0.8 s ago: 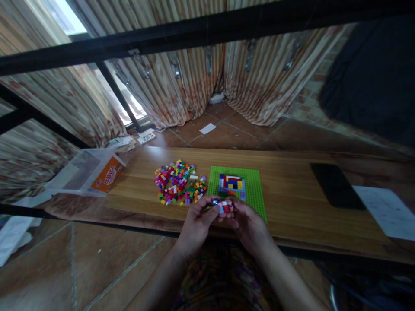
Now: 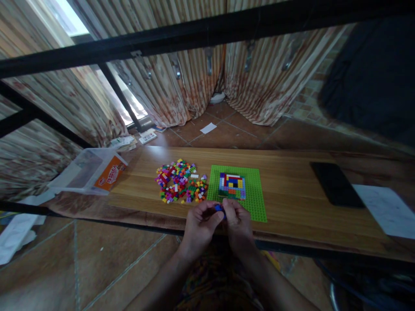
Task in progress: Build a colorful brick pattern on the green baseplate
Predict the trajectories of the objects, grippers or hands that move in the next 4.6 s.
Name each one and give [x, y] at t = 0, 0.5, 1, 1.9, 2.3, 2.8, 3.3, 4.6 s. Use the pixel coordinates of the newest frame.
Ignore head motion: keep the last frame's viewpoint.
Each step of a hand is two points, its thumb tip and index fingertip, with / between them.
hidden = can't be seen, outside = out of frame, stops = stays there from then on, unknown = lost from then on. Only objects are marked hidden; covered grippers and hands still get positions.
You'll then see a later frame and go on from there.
dark blue brick: [219, 208] [176, 209] [184, 205] [200, 199] [225, 190] [229, 175] stops
bunch of pink, white and pale blue bricks: [209, 197] [200, 192] hidden hidden hidden hidden hidden hidden
left hand: [227, 213]/[223, 208] [177, 211]/[179, 203] [164, 206]/[165, 199] [200, 201]/[199, 197] [220, 192]/[220, 190] [219, 180]/[221, 169] [221, 182]/[221, 168] [224, 188]/[221, 174]
right hand: [223, 200]/[222, 212] [194, 182]/[192, 186] [189, 182]/[185, 183] [202, 206]/[197, 197] [225, 195]/[222, 186] [231, 181]/[226, 173] [230, 176]/[225, 168] [248, 186]/[249, 181]

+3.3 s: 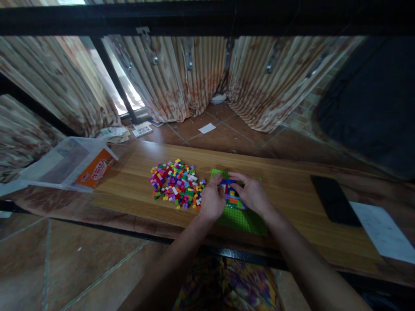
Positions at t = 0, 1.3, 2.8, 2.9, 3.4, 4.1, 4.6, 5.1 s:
left hand: [222, 189]/[222, 174] [225, 196]/[222, 180] [171, 219]/[174, 209] [165, 214]/[167, 206] [184, 209]/[187, 200] [176, 203]/[179, 199] [183, 201]/[181, 190] [202, 212]/[206, 207]
right hand: [232, 184]/[227, 174] [251, 196]/[251, 190] [219, 212]/[214, 206] [207, 215]/[202, 211] [195, 198]/[189, 194] [186, 187]/[185, 185] [190, 186]/[189, 190] [204, 205]/[203, 204]

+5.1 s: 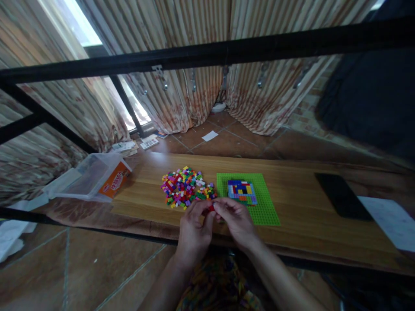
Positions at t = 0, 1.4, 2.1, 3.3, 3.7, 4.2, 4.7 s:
small red brick: [211, 208] [207, 212] [209, 212] hidden [247, 210] [248, 214] [253, 212]
left hand: [213, 212]/[216, 207] [207, 215]/[208, 210] [209, 215]/[211, 209] [242, 208]/[250, 197] [225, 215]/[229, 206] [171, 199]/[174, 193] [182, 189]/[187, 189]
right hand: [215, 204]/[213, 204] [246, 182]/[242, 180] [244, 182]/[241, 186] [244, 204]/[239, 203] [251, 209]/[245, 206] [248, 216]/[243, 212] [254, 212]/[252, 207]

